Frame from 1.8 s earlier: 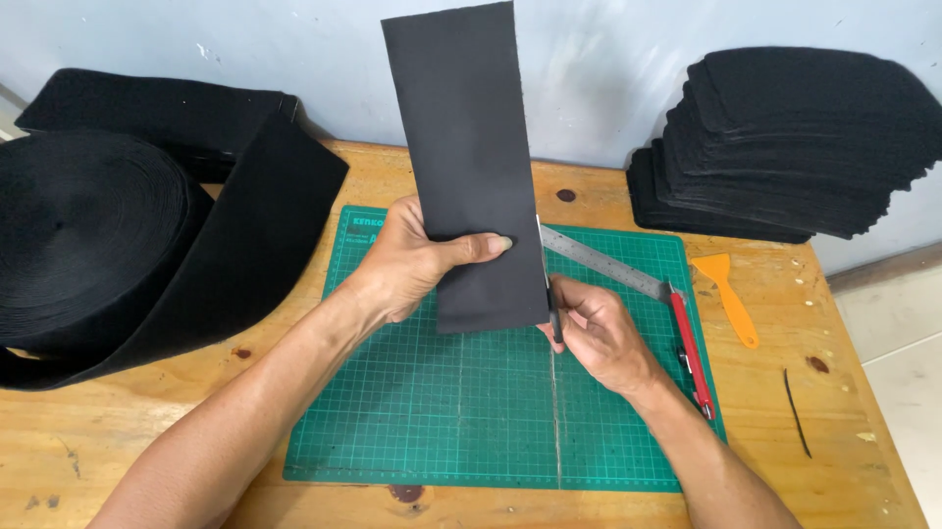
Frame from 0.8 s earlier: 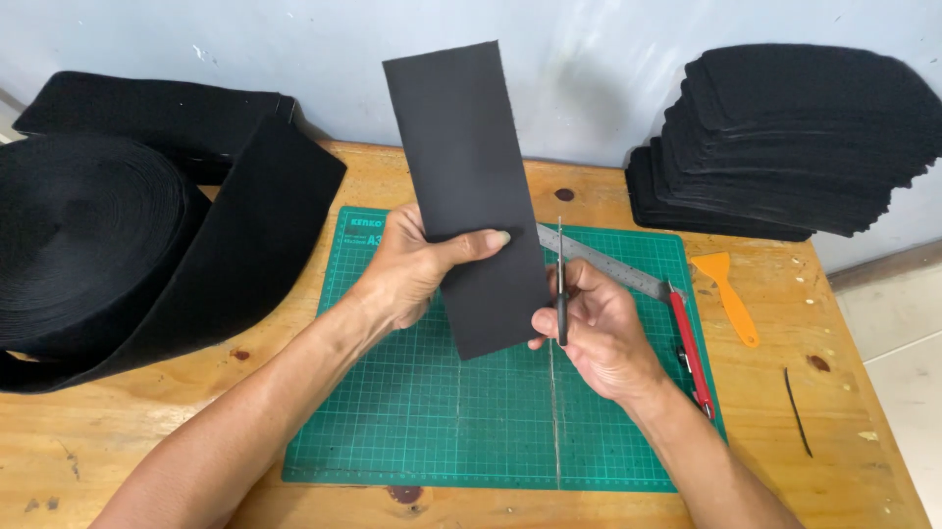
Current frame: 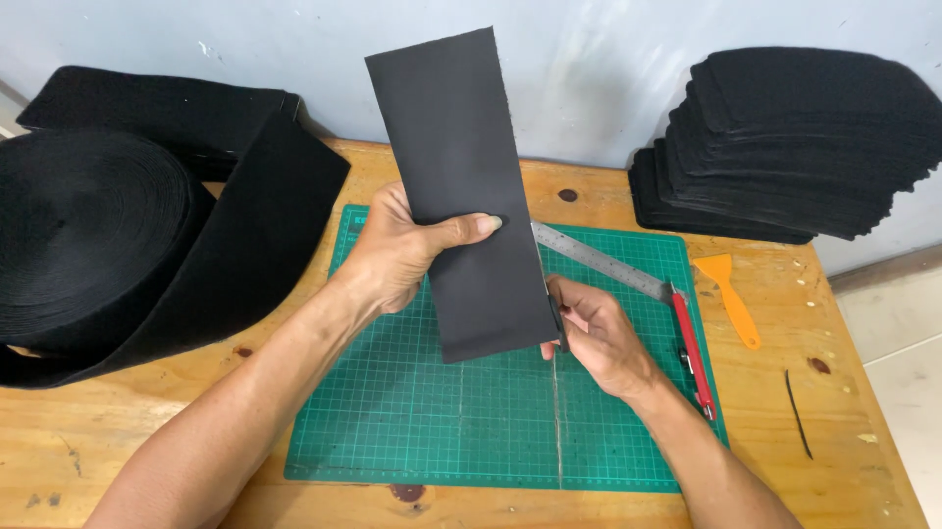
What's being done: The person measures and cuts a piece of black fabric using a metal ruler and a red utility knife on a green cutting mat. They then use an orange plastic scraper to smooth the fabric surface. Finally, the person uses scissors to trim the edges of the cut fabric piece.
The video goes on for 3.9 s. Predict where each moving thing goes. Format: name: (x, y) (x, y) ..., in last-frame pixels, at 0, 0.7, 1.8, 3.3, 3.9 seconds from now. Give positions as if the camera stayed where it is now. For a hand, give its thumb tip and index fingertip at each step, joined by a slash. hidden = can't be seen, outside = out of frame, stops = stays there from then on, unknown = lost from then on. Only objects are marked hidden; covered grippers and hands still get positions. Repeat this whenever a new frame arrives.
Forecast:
black rectangular fabric piece: (464, 200) (471, 211) (477, 219) (480, 255) (485, 269)
black-handled scissors: (551, 294) (547, 292) (567, 270) (547, 297) (546, 292)
left hand: (500, 225)/(483, 200) (504, 235)/(490, 209) (510, 241)/(496, 217) (502, 236)/(487, 210) (508, 246)/(495, 218)
right hand: (539, 320)/(545, 340) (533, 316)/(547, 339) (553, 296)/(544, 319) (537, 315)/(531, 327) (535, 314)/(535, 332)

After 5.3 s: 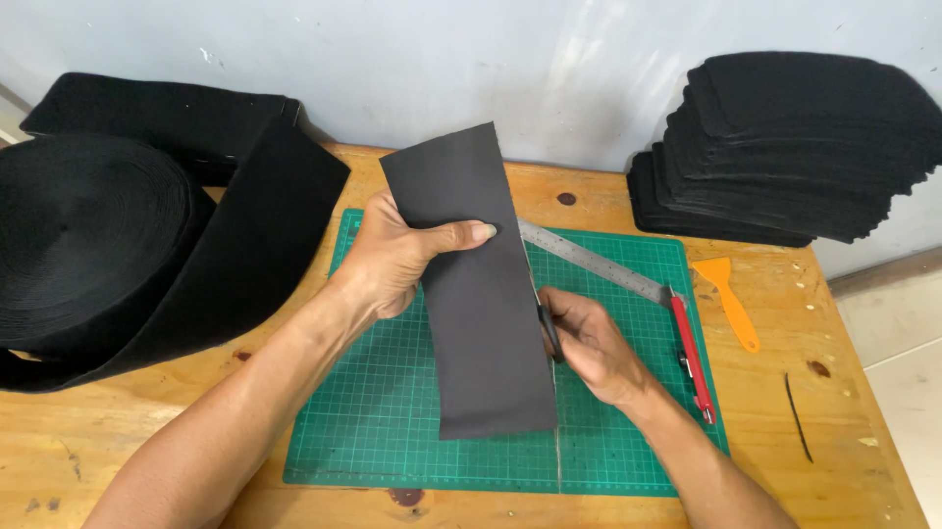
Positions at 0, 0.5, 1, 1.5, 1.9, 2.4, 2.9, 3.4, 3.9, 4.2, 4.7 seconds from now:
black rectangular fabric piece: (477, 284) (481, 292) (484, 300) (488, 299) (477, 306) (483, 317) (491, 320) (494, 328) (488, 321) (481, 339) (491, 344)
black-handled scissors: (539, 306) (541, 303) (543, 301) (556, 287) (532, 309) (539, 305) (546, 294) (545, 290) (541, 298) (554, 288) (539, 301)
left hand: (494, 231)/(472, 202) (501, 240)/(481, 211) (508, 249)/(489, 219) (510, 250)/(490, 221) (497, 234)/(476, 213) (506, 238)/(485, 219) (515, 245)/(493, 224) (519, 253)/(497, 230) (514, 245)/(491, 227) (501, 241)/(479, 221) (503, 235)/(479, 221)
right hand: (531, 324)/(530, 338) (530, 325)/(533, 340) (531, 322)/(532, 338) (544, 310)/(546, 330) (515, 341)/(530, 334) (532, 326)/(529, 338) (530, 316)/(535, 335) (535, 310)/(538, 334) (523, 335)/(537, 323) (532, 320)/(535, 324) (524, 321)/(529, 340)

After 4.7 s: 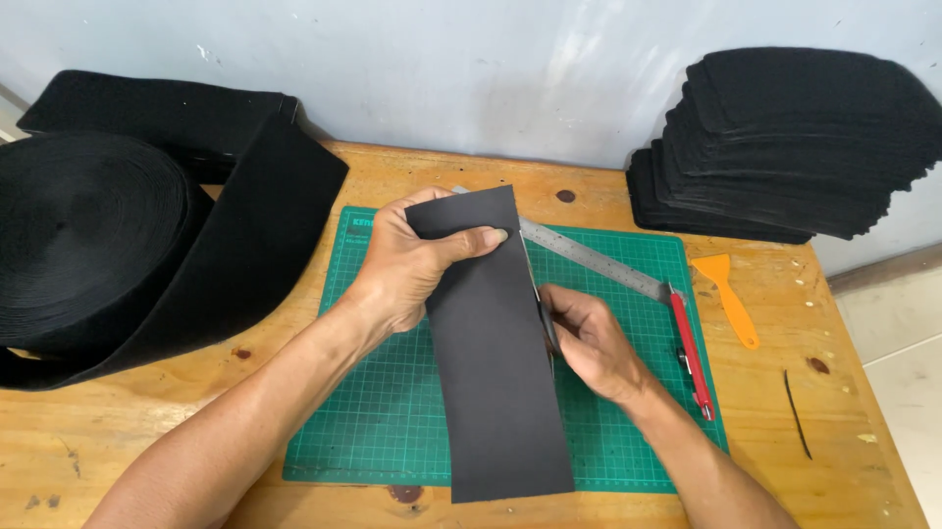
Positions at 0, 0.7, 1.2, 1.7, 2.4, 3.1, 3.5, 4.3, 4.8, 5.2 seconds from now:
black rectangular fabric piece: (489, 341) (492, 348) (492, 354) (495, 363) (497, 365) (493, 368) (483, 361) (461, 350) (518, 300) (500, 237)
black-handled scissors: (537, 298) (539, 294) (540, 295) (543, 290) (546, 289) (547, 291) (550, 285) (547, 286) (582, 258) (604, 250)
left hand: (501, 232)/(477, 218) (511, 243)/(487, 231) (508, 238)/(490, 233) (517, 248)/(498, 246) (517, 253)/(499, 251) (516, 253)/(497, 252) (512, 255)/(498, 248) (488, 228)/(481, 232) (502, 249)/(484, 223) (474, 218)/(452, 198)
right hand: (522, 318)/(528, 337) (526, 312)/(533, 336) (524, 315)/(531, 337) (524, 310)/(531, 335) (528, 310)/(533, 338) (530, 313)/(534, 337) (535, 306)/(540, 331) (534, 306)/(532, 332) (550, 294)/(562, 283) (571, 272)/(584, 261)

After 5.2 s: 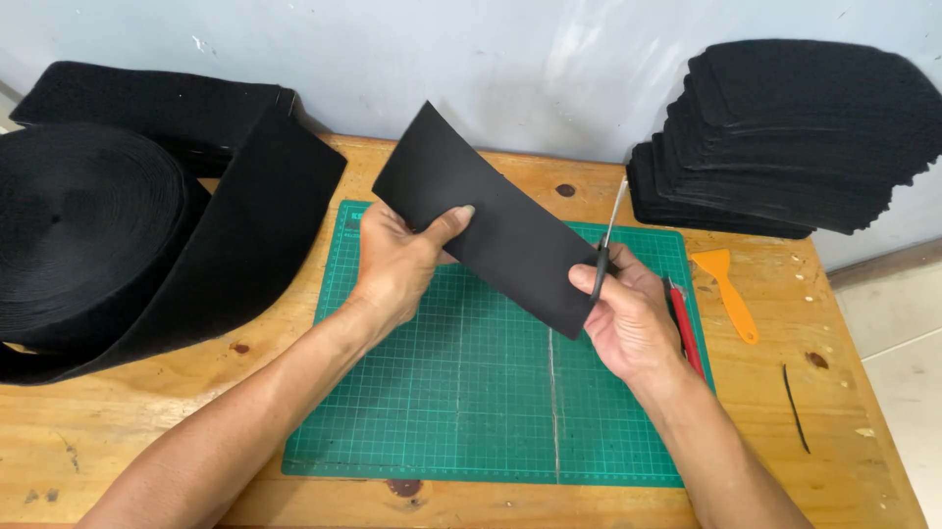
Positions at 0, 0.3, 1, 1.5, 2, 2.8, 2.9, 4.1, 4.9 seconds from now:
black rectangular fabric piece: (500, 231) (486, 249) (505, 264) (442, 307) (424, 254) (428, 261) (428, 261) (438, 279) (435, 274)
black-handled scissors: (605, 244) (597, 247) (589, 248) (557, 269) (548, 281) (534, 290) stops
left hand: (474, 212)/(452, 192) (522, 280)/(515, 256) (524, 383)/(511, 346) (523, 331)/(509, 309) (466, 228)/(459, 208) (471, 234)/(465, 212) (472, 234)/(466, 213) (493, 254)/(486, 233) (484, 247)/(481, 222)
right hand: (571, 266)/(584, 256) (566, 277)/(584, 261) (561, 278)/(585, 255) (531, 301)/(552, 271) (539, 311)/(543, 326) (528, 323)/(533, 337) (526, 322)/(531, 336) (526, 320)/(537, 341) (527, 319)/(539, 345)

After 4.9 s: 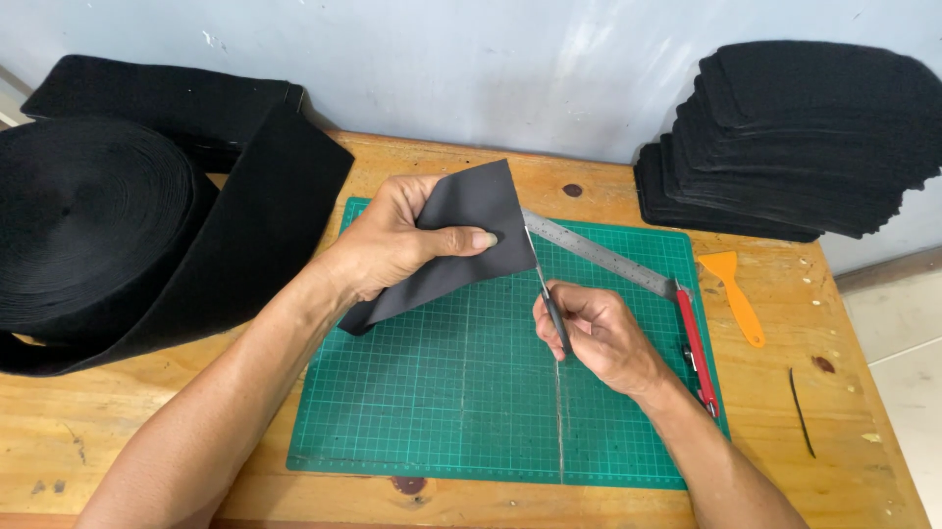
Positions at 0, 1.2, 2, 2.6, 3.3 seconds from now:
left hand: (491, 244)/(489, 219) (497, 255)/(495, 231) (506, 246)/(499, 241) (505, 242)/(496, 246) (508, 242)/(494, 251)

